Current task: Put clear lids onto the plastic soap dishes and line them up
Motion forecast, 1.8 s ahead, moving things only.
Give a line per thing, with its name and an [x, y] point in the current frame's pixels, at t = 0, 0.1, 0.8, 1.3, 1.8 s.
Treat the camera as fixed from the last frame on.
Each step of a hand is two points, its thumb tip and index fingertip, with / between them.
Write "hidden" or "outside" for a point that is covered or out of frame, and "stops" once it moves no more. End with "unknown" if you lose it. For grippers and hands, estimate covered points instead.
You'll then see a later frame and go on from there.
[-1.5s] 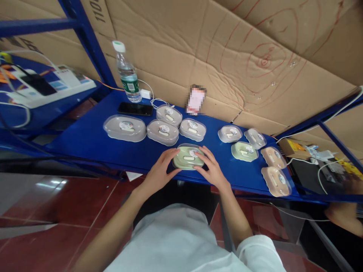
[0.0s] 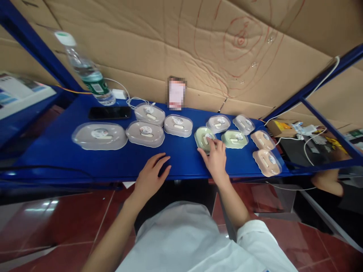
green soap dish base: [205, 139] [202, 132] [199, 121] stops
clear lid with sticker: [205, 138] [203, 131] [200, 119] stops
grey lidded soap dish: [178, 125] [178, 125] [178, 124] [181, 132] [180, 135]
left hand: [168, 166]/[170, 157] [168, 166]/[171, 158] [160, 154]/[162, 144] [152, 109]/[152, 105] [156, 123]/[149, 110]
right hand: [199, 148]/[206, 137] [197, 143]/[202, 131] [185, 139]/[184, 138] [183, 146]/[180, 138] [187, 139]/[184, 129]

